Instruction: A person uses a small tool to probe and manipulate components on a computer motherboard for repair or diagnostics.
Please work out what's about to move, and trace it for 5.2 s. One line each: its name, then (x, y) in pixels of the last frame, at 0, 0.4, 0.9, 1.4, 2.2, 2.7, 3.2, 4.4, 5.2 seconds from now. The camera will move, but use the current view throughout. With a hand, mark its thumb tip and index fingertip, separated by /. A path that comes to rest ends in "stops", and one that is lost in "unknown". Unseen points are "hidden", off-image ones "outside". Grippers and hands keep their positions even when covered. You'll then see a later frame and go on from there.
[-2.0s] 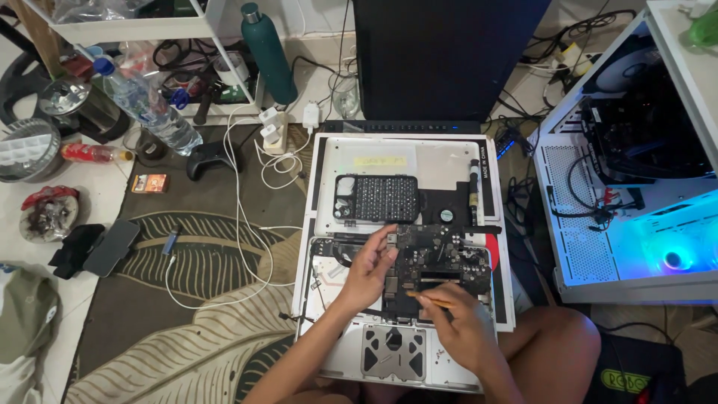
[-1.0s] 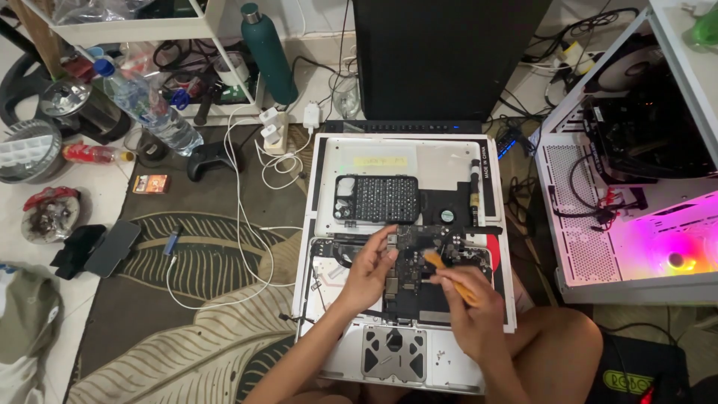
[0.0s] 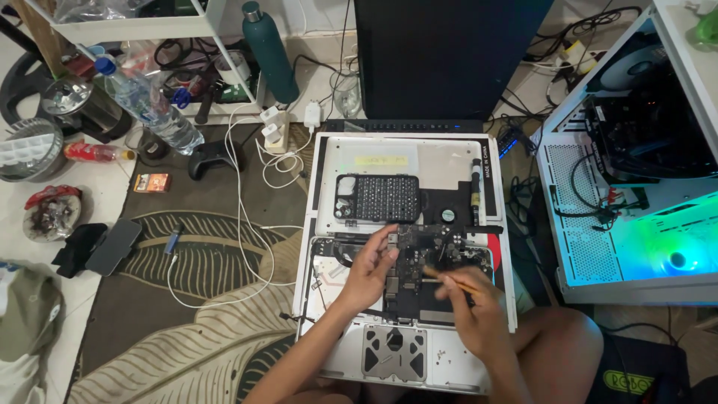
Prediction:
small orange-handled brush: (452, 282) (464, 283) stops

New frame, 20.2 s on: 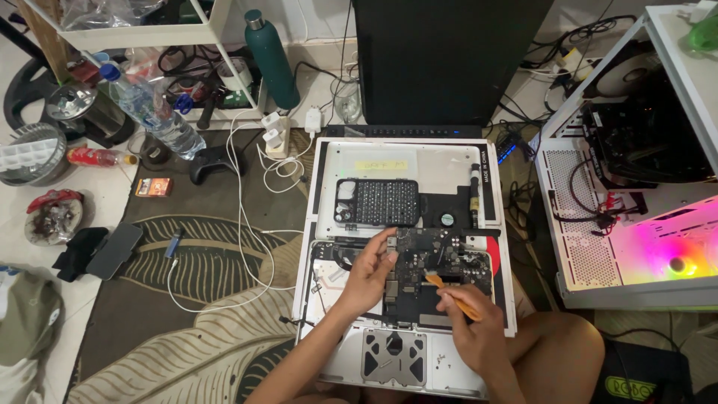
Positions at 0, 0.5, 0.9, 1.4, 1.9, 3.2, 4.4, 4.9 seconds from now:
small orange-handled brush: (453, 296) (460, 297) (537, 297) (558, 319) (483, 302) (480, 313) (484, 310) (486, 311)
right hand: (446, 300)/(440, 293) (454, 303)/(448, 298) (553, 308)/(528, 322) (546, 322)/(538, 316) (476, 313)/(469, 297) (471, 315)/(466, 310) (478, 312)/(473, 307) (481, 311)/(474, 306)

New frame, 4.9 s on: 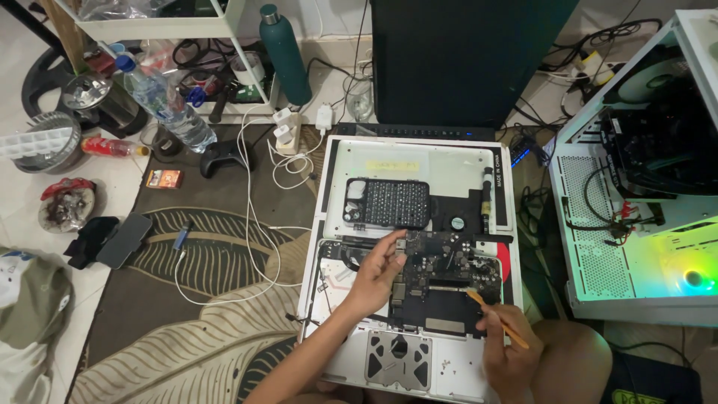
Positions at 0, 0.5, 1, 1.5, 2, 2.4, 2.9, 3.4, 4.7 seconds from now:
small orange-handled brush: (496, 318) (498, 316) (506, 315) (520, 319) (523, 322) (517, 320) (530, 321) (521, 315) (499, 300)
right hand: (490, 317)/(483, 312) (493, 317)/(487, 310) (502, 315)/(496, 310) (515, 319)/(510, 314) (521, 318)/(508, 314) (517, 316)/(496, 319) (533, 316)/(516, 312) (512, 315)/(510, 304) (491, 300)/(484, 303)

